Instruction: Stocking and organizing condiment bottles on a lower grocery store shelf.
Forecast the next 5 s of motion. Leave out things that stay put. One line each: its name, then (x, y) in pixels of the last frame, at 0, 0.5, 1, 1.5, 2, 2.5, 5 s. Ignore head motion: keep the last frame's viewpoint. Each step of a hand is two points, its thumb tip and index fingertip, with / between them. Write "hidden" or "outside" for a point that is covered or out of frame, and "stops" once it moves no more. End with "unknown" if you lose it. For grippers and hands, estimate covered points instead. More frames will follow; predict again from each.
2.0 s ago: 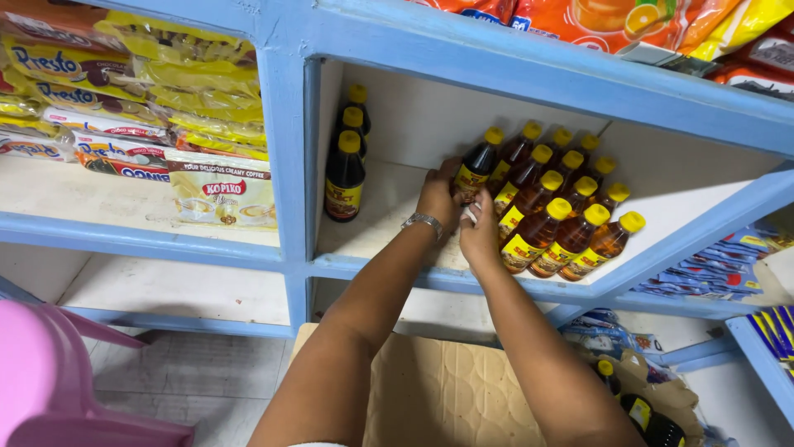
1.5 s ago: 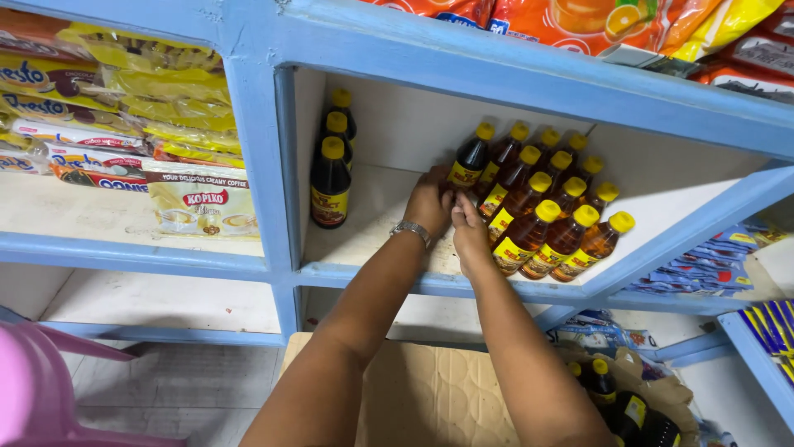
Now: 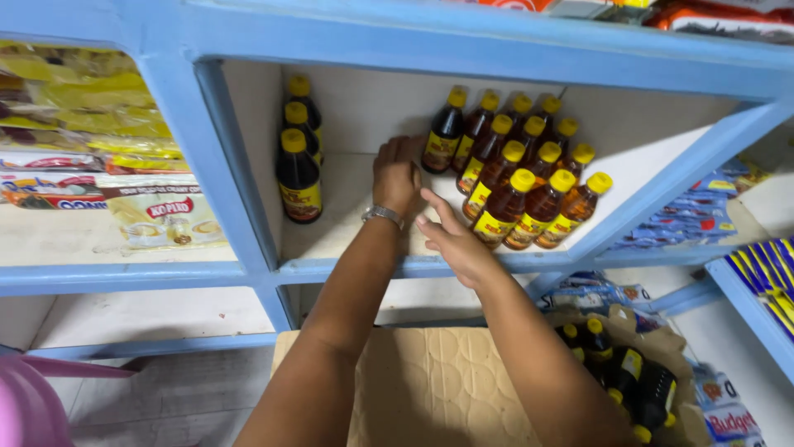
dark sauce bottle with yellow cap: (654, 400) (657, 396) (659, 393) (660, 391) (655, 401) (632, 397) (630, 368)
left hand: (413, 171)/(422, 138) (439, 171)/(445, 156) (669, 379)/(704, 363) (616, 370)/(632, 358) (597, 404)/(609, 392) (566, 412)/(581, 386) (626, 352)/(622, 321)
right hand: (422, 219)/(425, 193) (623, 379)/(631, 349) (677, 420)/(707, 400) (647, 434)/(671, 425) (625, 413)/(658, 417) (642, 417)/(669, 410) unknown

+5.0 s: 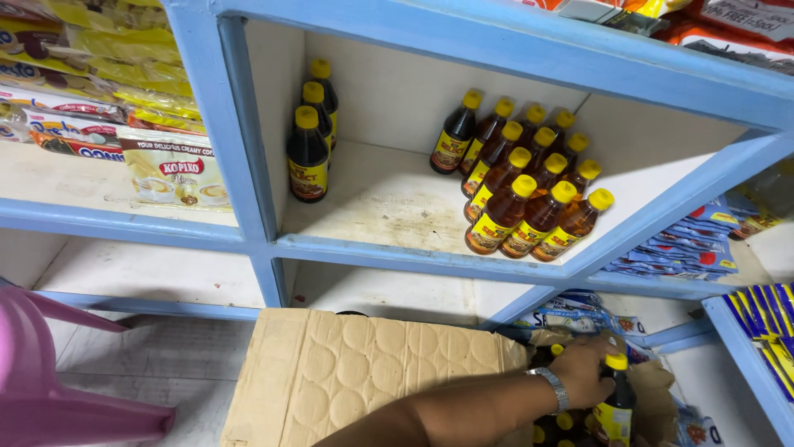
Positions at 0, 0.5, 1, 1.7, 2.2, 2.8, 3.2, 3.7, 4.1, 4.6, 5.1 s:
dark sauce bottle with yellow cap: (615, 402) (623, 393) (600, 365) (540, 305) (474, 226) (437, 187) (440, 185) (440, 183) (442, 175) (445, 163) (452, 152)
left hand: (613, 386)/(613, 354) (622, 376)/(626, 338) (580, 390)/(600, 320) (529, 328)/(529, 276) (462, 253)/(460, 203) (432, 211)/(425, 166) (436, 216)/(420, 169) (434, 222)/(422, 185) (429, 214)/(422, 174) (420, 211)/(422, 169) (422, 206)/(427, 166)

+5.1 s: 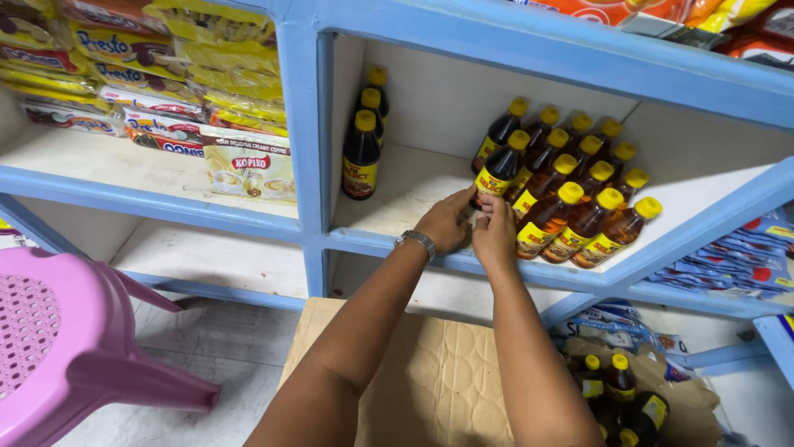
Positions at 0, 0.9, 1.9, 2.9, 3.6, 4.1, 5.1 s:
dark sauce bottle with yellow cap: (500, 170) (500, 158) (505, 189) stops
dark sauce bottle with yellow cap: (645, 416) (645, 416) (645, 416) (645, 416) (645, 416) (649, 414) (630, 436)
left hand: (464, 222)/(472, 182) (474, 223)/(482, 189) (475, 211)/(475, 197) outside outside outside outside/(591, 430)
right hand: (483, 215)/(485, 199) (474, 201)/(488, 184) (568, 308)/(563, 291) outside outside (626, 433)/(648, 425) (590, 429)/(600, 430)

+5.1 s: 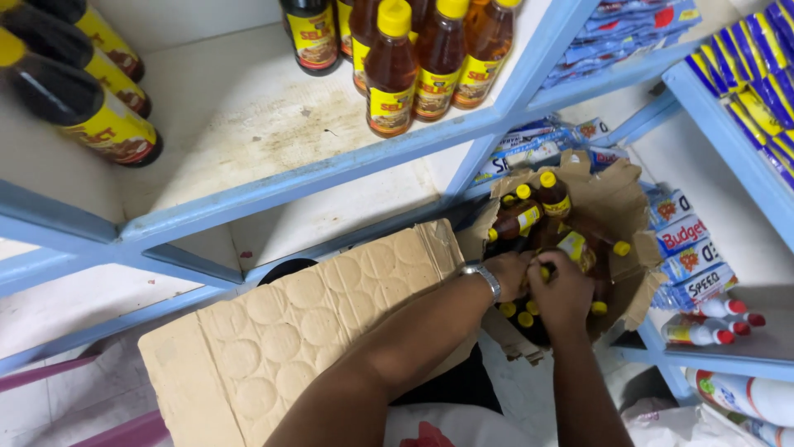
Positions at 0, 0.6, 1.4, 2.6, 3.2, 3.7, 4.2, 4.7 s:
dark sauce bottle with yellow cap: (567, 253) (554, 258) (548, 239) (487, 166) (288, 57) (297, 33) (305, 36) (313, 21)
left hand: (525, 290)/(536, 258) (525, 285)/(529, 246) (539, 236)/(515, 205) (481, 219)/(447, 126) (306, 106)/(244, 24) (306, 72)/(260, 6) (313, 87)/(272, 13) (305, 83)/(289, 38)
right hand: (532, 264)/(541, 259) (543, 256)/(558, 241) (570, 246)/(568, 230) (496, 220)/(507, 179) (322, 121)/(330, 88) (313, 104)/(322, 63) (321, 113)/(327, 76) (322, 103)/(329, 63)

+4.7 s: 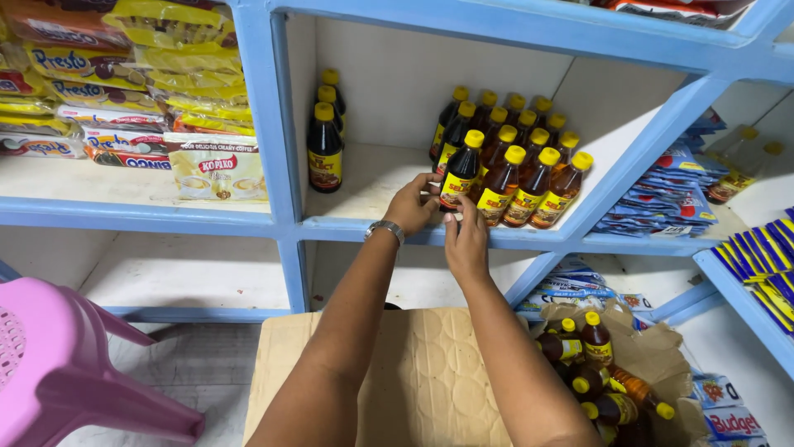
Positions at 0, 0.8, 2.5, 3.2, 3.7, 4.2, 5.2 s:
dark sauce bottle with yellow cap: (460, 171) (462, 168) hidden hidden hidden (476, 177) (480, 167)
left hand: (438, 202)/(439, 177) (437, 207)/(443, 180) (479, 198)/(475, 205) (473, 198)/(473, 205) (466, 202)/(467, 198) (457, 207)/(463, 169) (459, 210)/(463, 171)
right hand: (448, 215)/(461, 194) (445, 214)/(456, 191) (479, 214)/(472, 207) (477, 218)/(470, 197) (474, 214)/(473, 190) (467, 216)/(471, 189) (464, 215)/(470, 189)

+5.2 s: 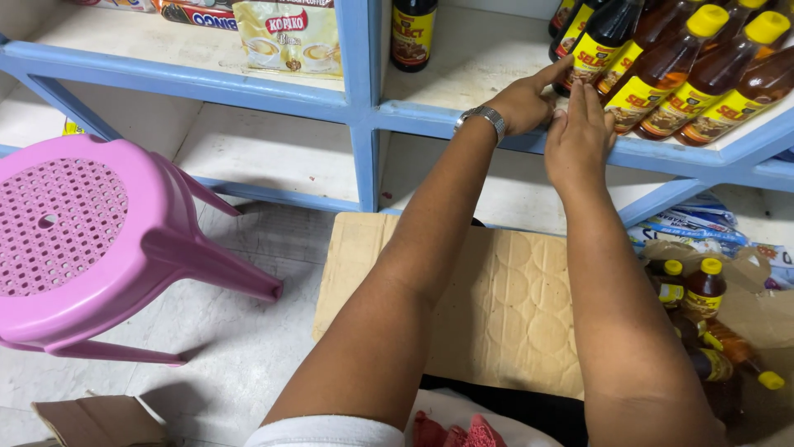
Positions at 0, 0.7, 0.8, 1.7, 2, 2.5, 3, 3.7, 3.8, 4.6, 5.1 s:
dark sauce bottle with yellow cap: (599, 46) (599, 44) (596, 43) (596, 29) (587, 31) (584, 38) stops
left hand: (552, 110)/(571, 52) (554, 106)/(568, 50) (554, 106)/(567, 50) (540, 105)/(559, 56) (555, 107)/(557, 81) (640, 204)/(661, 179) (649, 256)/(676, 242) (667, 289)/(692, 288) (668, 295)/(692, 295) (633, 308)/(650, 300) (628, 309)/(645, 306)
right hand: (559, 116)/(577, 79) (559, 115)/(574, 78) (557, 115)/(572, 78) (549, 123)/(565, 81) (624, 218)/(639, 193) (644, 316)/(661, 306) (646, 320)/(671, 322) (632, 347)/(646, 322) (620, 344)/(638, 318) (650, 342)/(675, 327) (602, 364)/(602, 338)

